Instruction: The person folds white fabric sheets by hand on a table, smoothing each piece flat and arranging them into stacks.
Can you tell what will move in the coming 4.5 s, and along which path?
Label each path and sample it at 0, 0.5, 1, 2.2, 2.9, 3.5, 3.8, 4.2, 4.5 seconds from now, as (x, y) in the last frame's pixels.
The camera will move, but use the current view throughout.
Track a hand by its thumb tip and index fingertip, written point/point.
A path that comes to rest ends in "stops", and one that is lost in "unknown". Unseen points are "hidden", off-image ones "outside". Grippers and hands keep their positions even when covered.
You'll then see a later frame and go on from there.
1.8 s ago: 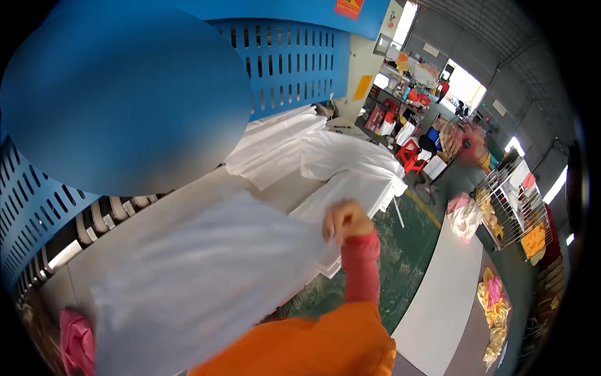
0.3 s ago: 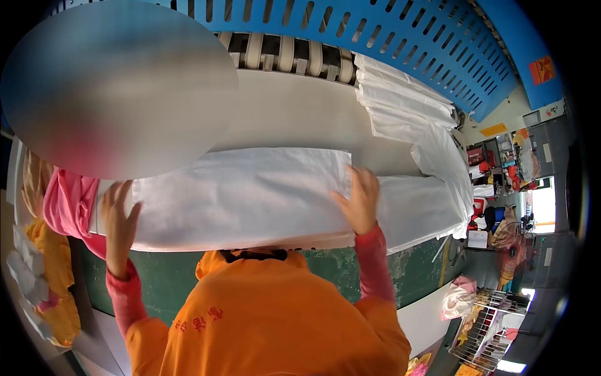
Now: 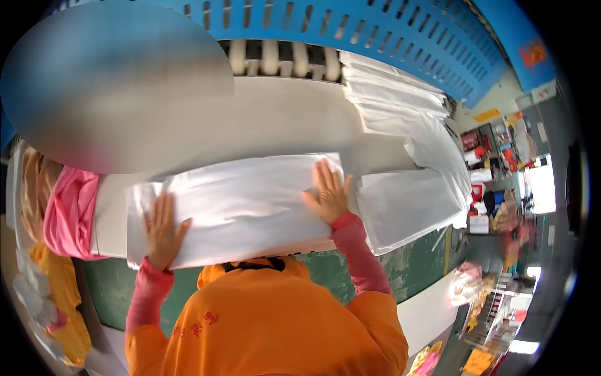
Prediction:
white fabric sheet: (239, 209) (303, 201) stops
white fabric sheet: (439, 155) (439, 155) (443, 152) (478, 170) stops
white fabric sheet: hidden hidden hidden (399, 136) (423, 184) (410, 200) stops
white fabric sheet: hidden hidden hidden (406, 118) (406, 118) (406, 118) (406, 118) (431, 126) (481, 139)
left hand: (187, 222)/(170, 196) (235, 184)/(219, 164) (420, 224)/(421, 203) (392, 145)/(389, 145) (428, 214)/(425, 217) (414, 201)/(408, 183) (355, 126)/(350, 122) (384, 108)/(382, 111) (451, 110)/(449, 112)
right hand: (301, 197)/(315, 167) (428, 203)/(436, 188) (476, 175)/(476, 170) (440, 142)/(440, 140) (470, 196)/(472, 200) (451, 188)/(455, 174) (448, 138)/(448, 135) (460, 127)/(459, 126) (505, 158)/(503, 154)

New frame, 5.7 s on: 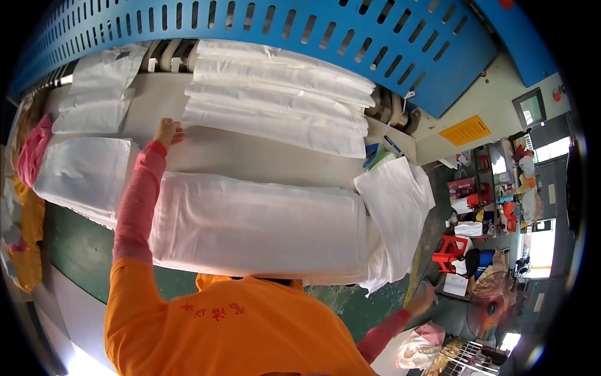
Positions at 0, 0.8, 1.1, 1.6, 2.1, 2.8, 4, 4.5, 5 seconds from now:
white fabric sheet: (274, 127) (254, 144) (248, 213) (256, 225) (253, 225) hidden hidden hidden hidden
white fabric sheet: (277, 102) (277, 102) (277, 102) (277, 102) (263, 115) (250, 224) (259, 219) stops
white fabric sheet: hidden hidden (282, 77) (282, 77) (282, 77) (282, 77) (278, 89) (310, 151) (407, 192)
left hand: (188, 121)/(186, 120) (113, 124)/(113, 128) (130, 238)/(130, 228) (205, 220)/(200, 190) (176, 107)/(174, 108) (137, 239)/(131, 208) (191, 88)/(188, 91) (190, 94)/(207, 78) (204, 75)/(198, 77)
right hand: (424, 288)/(427, 283) (404, 165)/(399, 153) (376, 262)/(367, 255) (309, 234)/(318, 206) (345, 146)/(347, 150) (365, 262)/(373, 266) (362, 117)/(364, 122) (455, 213)/(455, 211) (446, 261)/(451, 258)

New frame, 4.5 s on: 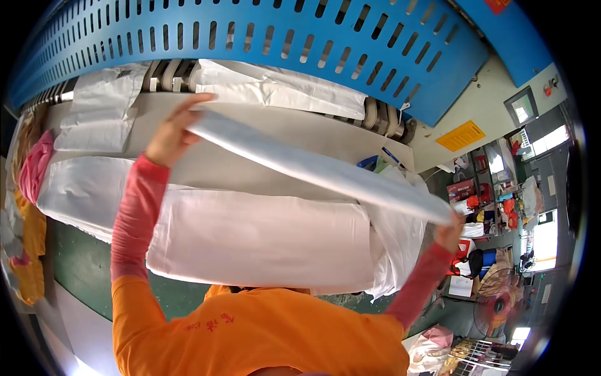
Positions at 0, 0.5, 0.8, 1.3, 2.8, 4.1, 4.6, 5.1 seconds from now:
white fabric sheet: (315, 169) (406, 203) (406, 203) (406, 203) (406, 203) (323, 179) (337, 172) (275, 241)
white fabric sheet: (280, 87) (280, 87) (272, 104) (249, 139) (269, 236) (273, 240) (273, 240) hidden
left hand: (200, 119)/(215, 102) (206, 95)/(200, 97) (195, 119)/(194, 120) (166, 155)/(164, 161) (174, 199)/(164, 180) (259, 159)/(280, 129) (232, 145)/(234, 128) (171, 273)/(183, 268)
right hand: (454, 218)/(454, 215) (448, 264)/(453, 261) (363, 135)/(368, 131) (333, 140)/(338, 140) (367, 203)/(382, 187) (392, 173)/(387, 166) (459, 185)/(459, 175) (377, 281)/(369, 275)

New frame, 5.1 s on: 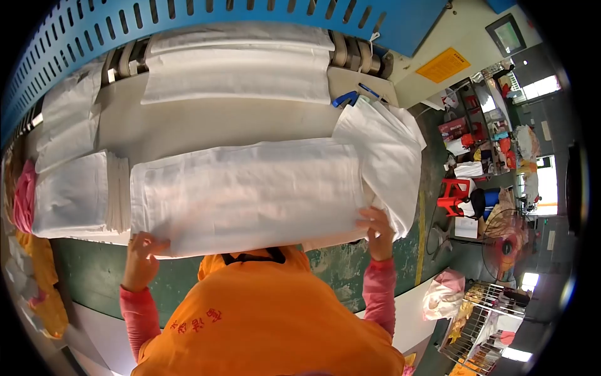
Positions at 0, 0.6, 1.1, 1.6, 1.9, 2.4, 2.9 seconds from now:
white fabric sheet: (239, 75) (239, 75) (233, 104) (249, 197) (252, 194) (264, 201) (264, 201)
white fabric sheet: (239, 36) (239, 36) (239, 36) (239, 36) (239, 36) (247, 42) (266, 129)
left hand: (149, 251)/(159, 244) (141, 120)/(129, 118) (101, 102)/(102, 96) (137, 242)/(132, 229) (174, 192)/(165, 163) (198, 62)/(202, 72) (95, 154)/(93, 143)
right hand: (373, 225)/(362, 218) (333, 121)/(337, 104) (366, 90)/(359, 84) (376, 223)/(368, 216) (349, 115)/(344, 107) (320, 68)/(312, 67) (410, 163)/(406, 160)

